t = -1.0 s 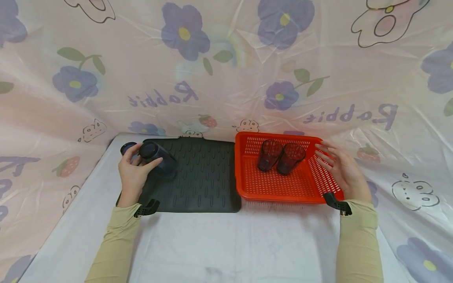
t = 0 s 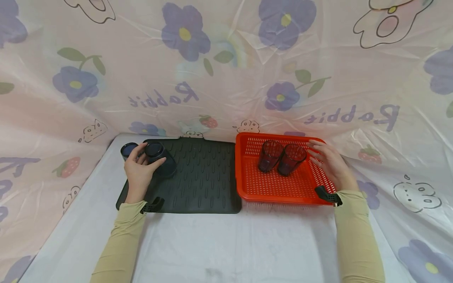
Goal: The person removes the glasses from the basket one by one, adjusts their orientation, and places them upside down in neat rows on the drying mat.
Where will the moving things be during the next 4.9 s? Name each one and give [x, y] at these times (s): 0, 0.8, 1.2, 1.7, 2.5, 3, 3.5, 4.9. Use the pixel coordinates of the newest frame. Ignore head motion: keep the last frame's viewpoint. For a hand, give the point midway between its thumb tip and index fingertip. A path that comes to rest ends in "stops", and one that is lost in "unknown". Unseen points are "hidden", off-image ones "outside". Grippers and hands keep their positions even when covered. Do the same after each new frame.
right hand: [314, 142] [310, 141] [308, 141] [304, 143] [298, 150] [296, 152] [296, 152] [293, 162]

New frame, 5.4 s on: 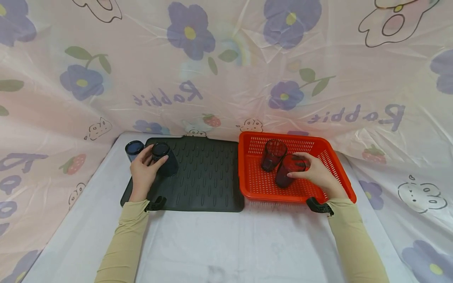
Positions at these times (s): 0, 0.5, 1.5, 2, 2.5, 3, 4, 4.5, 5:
dark translucent glass: [290, 171] [287, 172] [277, 171] [273, 165] [270, 156] [264, 150] [240, 157] [235, 160] [231, 160]
left hand: [159, 151] [160, 151] [159, 152] [159, 152] [158, 153] [158, 156] [166, 164] [180, 163] [195, 162]
right hand: [293, 164] [289, 166] [282, 164] [280, 157] [280, 150] [279, 142] [261, 148] [256, 151] [254, 152]

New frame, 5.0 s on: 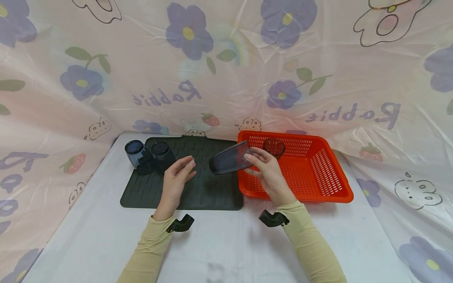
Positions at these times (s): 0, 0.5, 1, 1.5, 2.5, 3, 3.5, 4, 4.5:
dark translucent glass: [230, 159] [227, 160] [225, 162] [224, 162] [213, 161] [203, 160] [197, 160] [194, 161] [193, 161]
left hand: [194, 161] [203, 160] [211, 163] [213, 165] [197, 155] [187, 154] [182, 154] stops
right hand: [252, 151] [249, 153] [246, 155] [245, 155] [239, 164] [252, 158] [265, 153] [276, 151] [289, 151]

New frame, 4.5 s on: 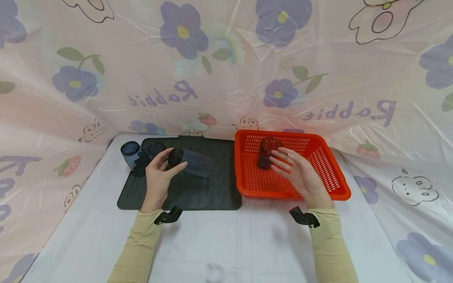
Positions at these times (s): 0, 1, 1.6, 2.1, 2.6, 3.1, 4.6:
left hand: [180, 156] [183, 153] [184, 152] [184, 152] [185, 150] stops
right hand: [286, 150] [300, 144] [300, 139] [299, 136] [295, 135] [290, 134] [279, 136]

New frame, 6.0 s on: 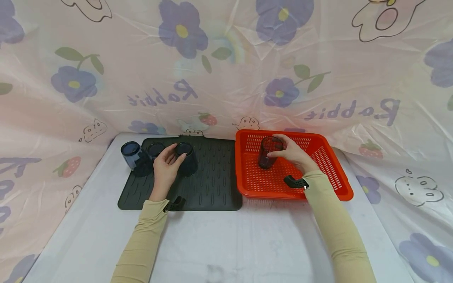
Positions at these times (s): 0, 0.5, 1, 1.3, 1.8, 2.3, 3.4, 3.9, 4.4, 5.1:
dark translucent glass: [270, 153] [270, 153] [270, 155] [270, 157] [271, 160] [273, 158] [266, 148] [254, 148] [241, 150] [228, 157]
left hand: [182, 149] [181, 149] [181, 150] [180, 150] [179, 151] [179, 151] [178, 153] [179, 155] [181, 158] [192, 156]
right hand: [273, 144] [272, 145] [273, 147] [272, 148] [274, 152] [277, 149] [275, 138] [268, 136] [258, 139] [247, 144]

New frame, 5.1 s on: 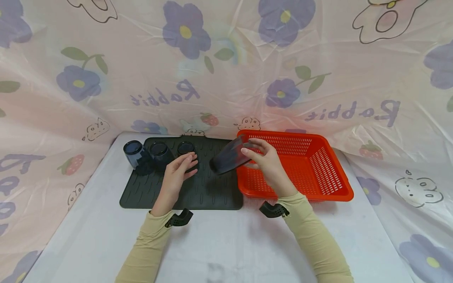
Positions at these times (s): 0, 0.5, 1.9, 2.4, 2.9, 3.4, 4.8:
dark translucent glass: [230, 156] [225, 158] [217, 161] [214, 161] [208, 157] [206, 154] [213, 158]
left hand: [194, 155] [204, 159] [204, 159] [201, 156] [193, 150] [198, 146] [215, 151]
right hand: [248, 144] [245, 146] [238, 157] [235, 161] [247, 157] [266, 153] [275, 154]

